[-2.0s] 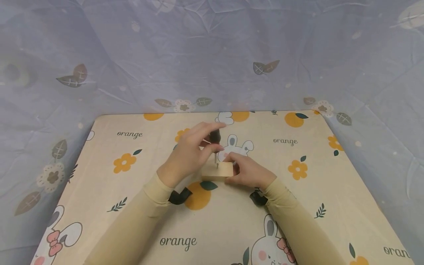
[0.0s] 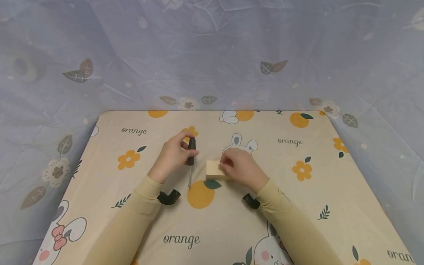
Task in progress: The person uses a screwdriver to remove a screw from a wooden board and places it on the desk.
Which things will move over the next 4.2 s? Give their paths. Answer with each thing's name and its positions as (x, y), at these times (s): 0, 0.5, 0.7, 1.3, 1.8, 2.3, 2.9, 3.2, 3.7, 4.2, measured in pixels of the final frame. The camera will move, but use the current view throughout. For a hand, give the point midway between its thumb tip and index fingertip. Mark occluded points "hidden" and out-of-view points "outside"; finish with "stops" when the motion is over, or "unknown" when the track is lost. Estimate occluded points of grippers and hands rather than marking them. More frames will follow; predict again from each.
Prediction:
black-handled screwdriver: (191, 158) (192, 161) (191, 162) (192, 164) (193, 165) (193, 165) (193, 167) stops
small metal screw: (221, 164) hidden hidden hidden (220, 164) (232, 159) (245, 162) (243, 168) stops
left hand: (196, 144) (196, 148) (197, 149) (197, 152) (198, 153) (198, 154) (197, 155) stops
right hand: (220, 165) (220, 164) (221, 164) (219, 165) (220, 164) (233, 156) (245, 161) (243, 165) stops

